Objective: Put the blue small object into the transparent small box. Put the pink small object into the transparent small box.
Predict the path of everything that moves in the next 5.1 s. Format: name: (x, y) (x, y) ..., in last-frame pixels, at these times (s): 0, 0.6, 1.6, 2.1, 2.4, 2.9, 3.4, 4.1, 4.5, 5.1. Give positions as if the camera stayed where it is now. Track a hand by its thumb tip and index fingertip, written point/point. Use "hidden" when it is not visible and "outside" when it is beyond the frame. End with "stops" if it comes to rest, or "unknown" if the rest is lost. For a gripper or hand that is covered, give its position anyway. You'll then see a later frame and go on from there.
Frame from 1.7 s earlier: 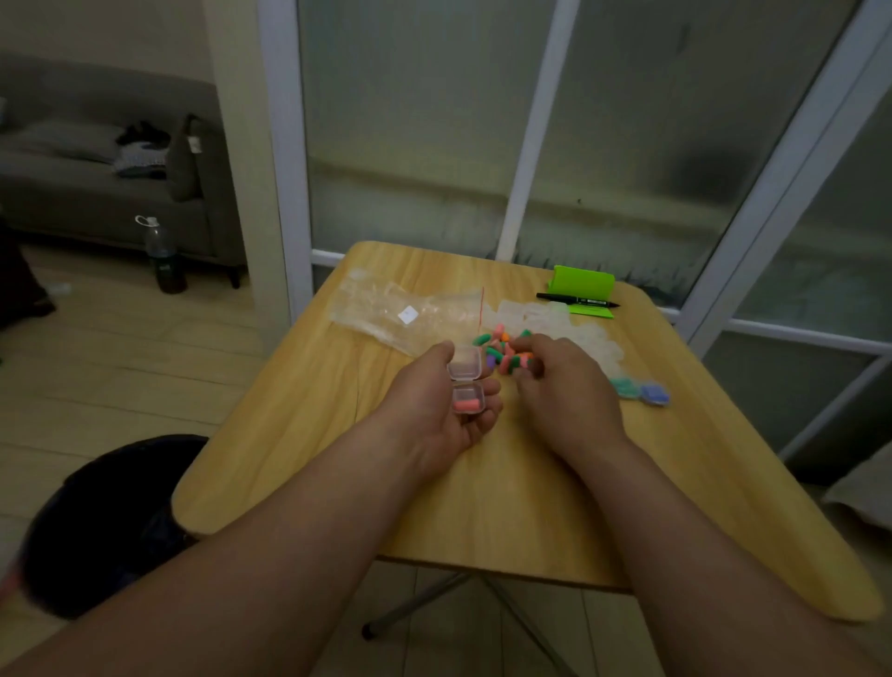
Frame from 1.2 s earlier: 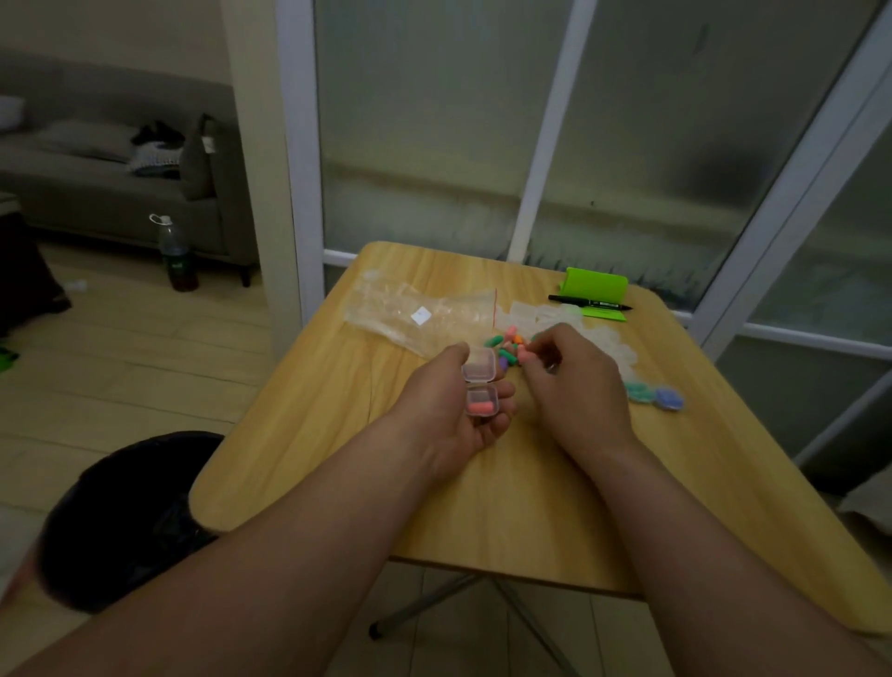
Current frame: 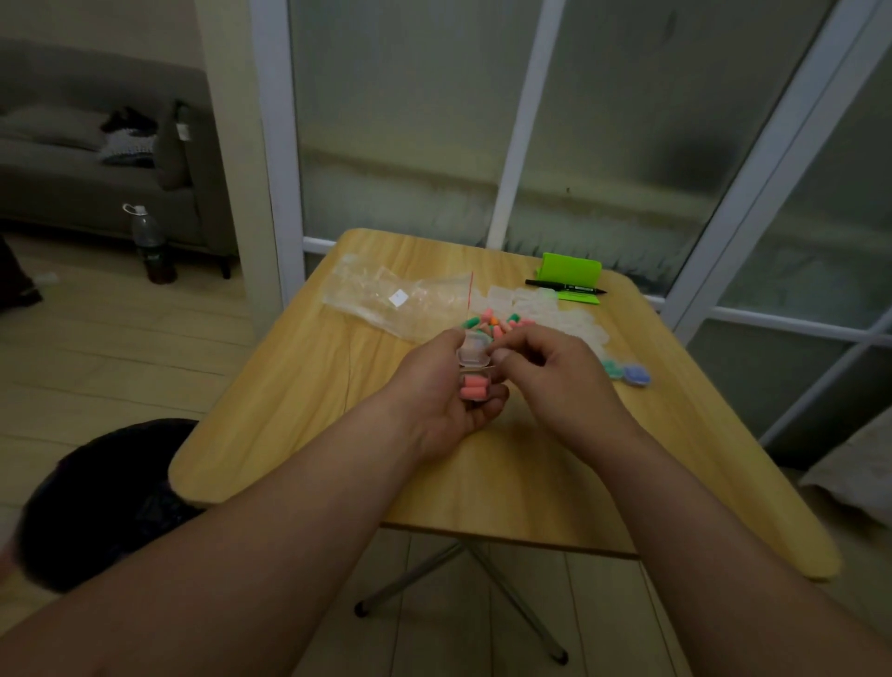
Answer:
small transparent box: (475, 373) (475, 385) (612, 379) (667, 377) stops
small transparent box: hidden hidden hidden hidden hidden hidden hidden (514, 335) (496, 361) (512, 359)
left hand: (468, 340)/(504, 353) (467, 327)/(511, 361) (565, 395)/(587, 382) (556, 362)/(556, 356) (551, 357)/(555, 358) (525, 351)/(538, 342) (513, 344)/(521, 334) (504, 322)/(532, 337) (493, 351)/(510, 350) (519, 360)/(521, 361)
right hand: (500, 356)/(489, 354) (469, 388)/(472, 372) (552, 395)/(544, 374) (665, 367)/(676, 371) (660, 372)/(675, 358) (564, 336)/(554, 327) (551, 346)/(559, 340) (508, 330)/(508, 325) (497, 359)/(485, 336) (513, 378)/(508, 346)

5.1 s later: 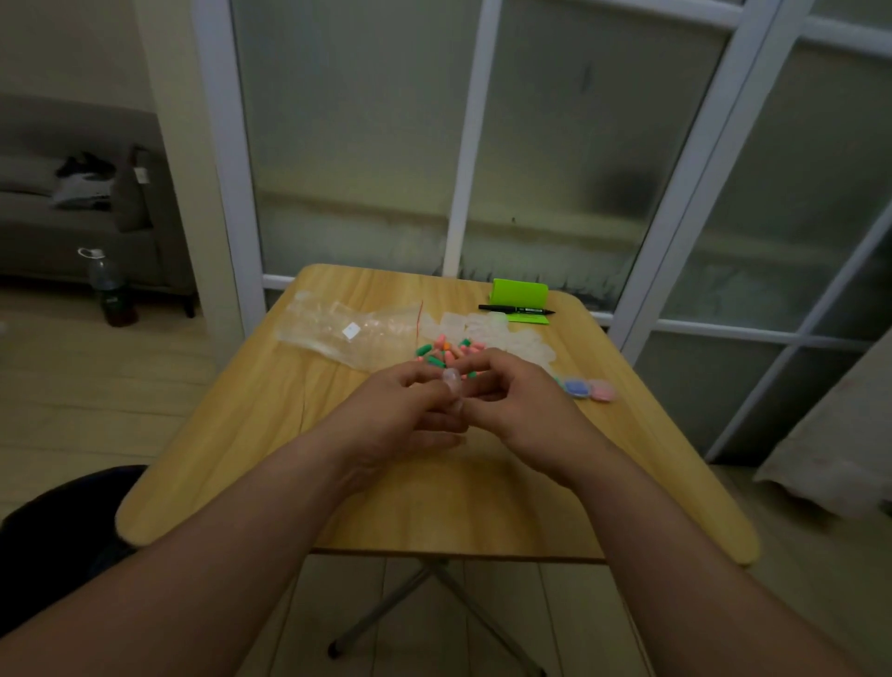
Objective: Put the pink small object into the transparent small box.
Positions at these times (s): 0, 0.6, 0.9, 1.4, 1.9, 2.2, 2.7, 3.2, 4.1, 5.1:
small transparent box: (453, 382) (458, 395) (454, 406) (455, 432) (431, 410) (414, 400) (417, 401) (433, 410) (424, 404) (416, 396)
green earplug: hidden hidden hidden hidden hidden (451, 371) (446, 376) (488, 384) (421, 422) (417, 415)
left hand: (459, 383)/(464, 384) (464, 406)/(458, 400) (462, 406)/(453, 401) (451, 449)/(465, 428) (425, 367)/(461, 401) (411, 373)/(442, 388) (412, 372)/(441, 386) (425, 381)/(457, 396) (423, 373)/(461, 386) (407, 367)/(441, 382)
right hand: (454, 400)/(449, 371) (458, 388)/(456, 394) (462, 389)/(455, 395) (471, 404)/(457, 389) (467, 362)/(454, 357) (461, 362)/(455, 350) (451, 358)/(456, 362) (496, 389)/(492, 379) (430, 416)/(429, 408) (476, 367)/(476, 370)

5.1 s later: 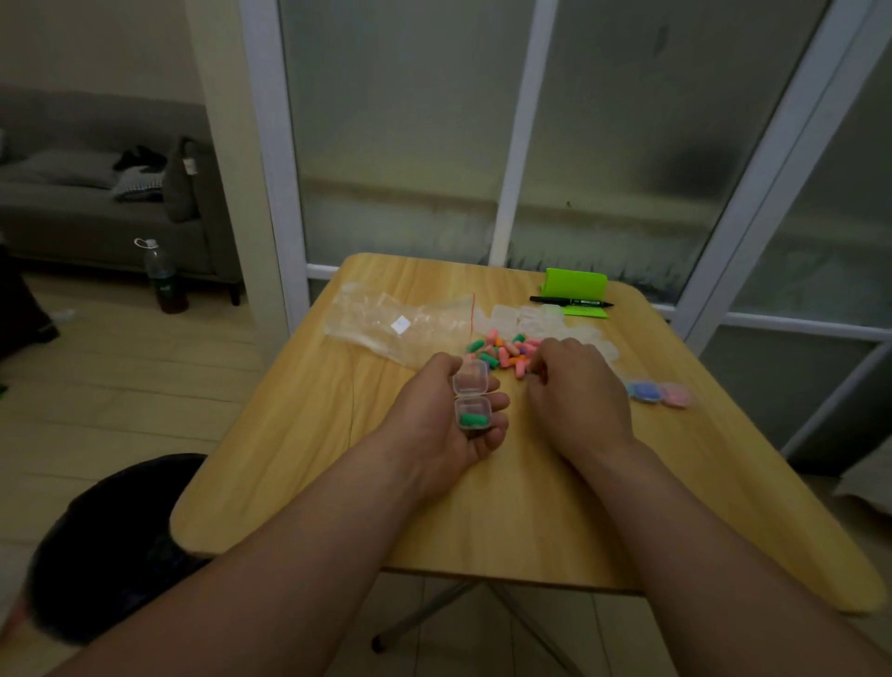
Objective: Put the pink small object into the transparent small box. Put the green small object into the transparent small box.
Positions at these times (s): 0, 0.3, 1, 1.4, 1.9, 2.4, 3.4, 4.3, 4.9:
small transparent box: (472, 398) (471, 399) (473, 404) (479, 406) (463, 412) (493, 409) (533, 412) (699, 422) (694, 421)
left hand: (464, 366)/(500, 383) (465, 366)/(501, 381) (476, 373)/(512, 379) (478, 368)/(511, 383) (450, 344)/(497, 385) (499, 402)/(523, 385) (517, 408)/(532, 407) (557, 392)/(553, 395) (533, 373)/(539, 372)
right hand: (535, 366)/(536, 369) (529, 367)/(530, 367) (485, 409)/(485, 407) (514, 372)/(509, 375) (469, 398)/(457, 393) (468, 416)/(487, 365) (511, 415)/(527, 401) (682, 415)/(700, 414) (603, 353)/(620, 348)

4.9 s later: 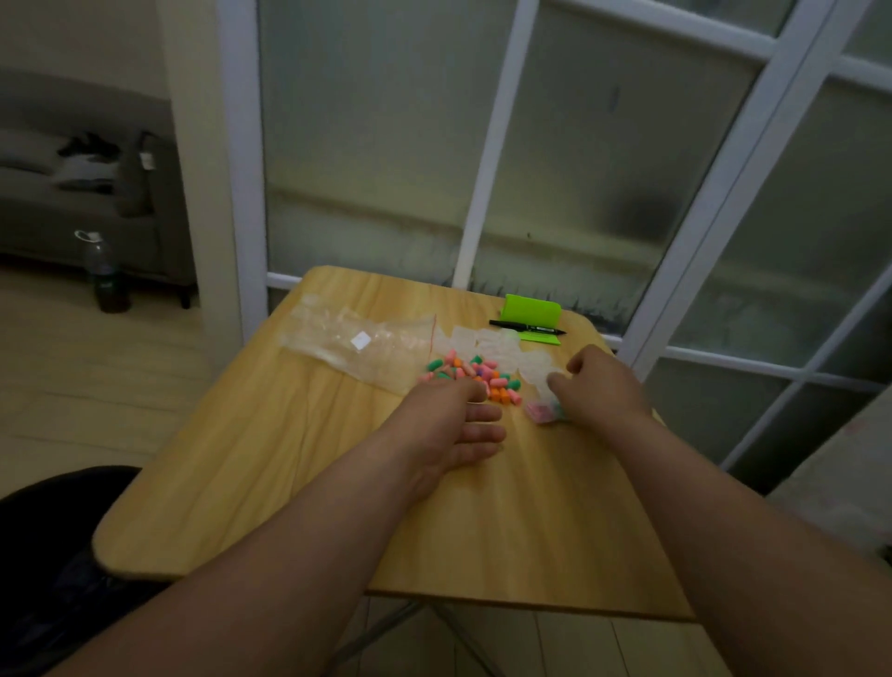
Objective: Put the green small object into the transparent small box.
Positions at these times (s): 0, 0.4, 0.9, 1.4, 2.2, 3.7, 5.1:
small transparent box: hidden hidden hidden (473, 417) (471, 433) (437, 435) (438, 407)
pink earplug: hidden hidden hidden hidden hidden (485, 395) (457, 372)
left hand: (485, 393)/(491, 392) (459, 378)/(474, 381) (446, 366)/(457, 371) (481, 413)/(487, 396) (479, 442)/(486, 420) (436, 387)/(469, 433) (437, 376)/(472, 389)
right hand: (552, 377)/(568, 372) (544, 394)/(552, 381) (525, 313)/(528, 303) (475, 406)/(474, 408) (468, 420)/(472, 433) (489, 387)/(481, 404) (457, 374)/(466, 382)

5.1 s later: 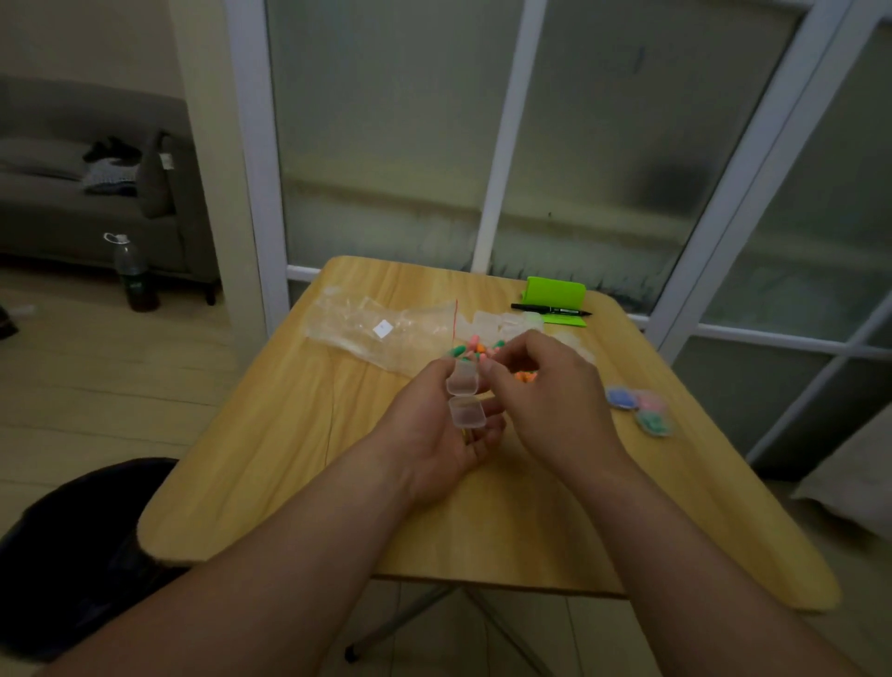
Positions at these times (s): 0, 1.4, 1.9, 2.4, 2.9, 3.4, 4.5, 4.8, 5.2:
small transparent box: (466, 395) (465, 392) (467, 393) (480, 407) (477, 405) (477, 409) (479, 430) (487, 409) (526, 426)
pink earplug: (484, 359) (470, 415) (472, 415) (482, 428) (479, 426) (475, 424) hidden hidden hidden
pink earplug: hidden (539, 378) (536, 357) (481, 411) (476, 412) (475, 410) hidden hidden hidden
left hand: (464, 364)/(500, 376) (459, 358)/(498, 383) (462, 358)/(501, 384) (481, 362)/(521, 371) (473, 364)/(521, 380) (463, 357)/(515, 390) (493, 418)/(513, 404) (490, 409)/(501, 393) (524, 426)/(544, 413)
right hand: (484, 361)/(494, 369) (548, 377)/(552, 374) (538, 356)/(539, 354) (495, 411)/(489, 404) (494, 399)/(488, 392) (502, 371)/(486, 388) (478, 437)/(472, 404) (484, 420)/(489, 398) (511, 424)/(523, 416)

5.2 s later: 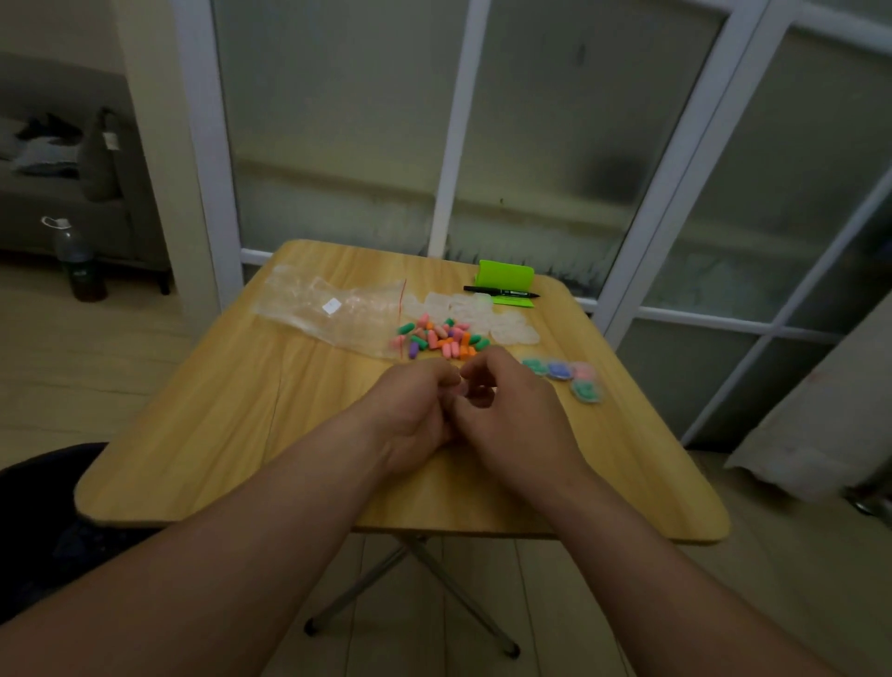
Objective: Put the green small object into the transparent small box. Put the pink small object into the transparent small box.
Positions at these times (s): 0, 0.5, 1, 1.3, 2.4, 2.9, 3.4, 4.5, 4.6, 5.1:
small transparent box: (461, 389) (557, 388) (563, 383) hidden hidden hidden (568, 385) stops
small transparent box: hidden hidden hidden hidden hidden (481, 364) (464, 380) (468, 386) (471, 388) (444, 417)
left hand: (462, 391)/(483, 381) (484, 376)/(485, 381) (481, 372)/(485, 378) (461, 340)/(472, 337) (418, 334)/(436, 333) (487, 354)/(492, 339) (470, 378)/(475, 361) (453, 373)/(459, 365) (455, 376)/(455, 369) (461, 405)/(478, 397)
right hand: (448, 389)/(459, 381) (562, 383)/(564, 382) (562, 378)/(573, 378) (535, 355)/(534, 341) (511, 355)/(513, 333) (477, 360)/(470, 356) (465, 372)/(457, 373) (481, 372)/(465, 374) (488, 366)/(474, 365) (452, 370)/(436, 370)

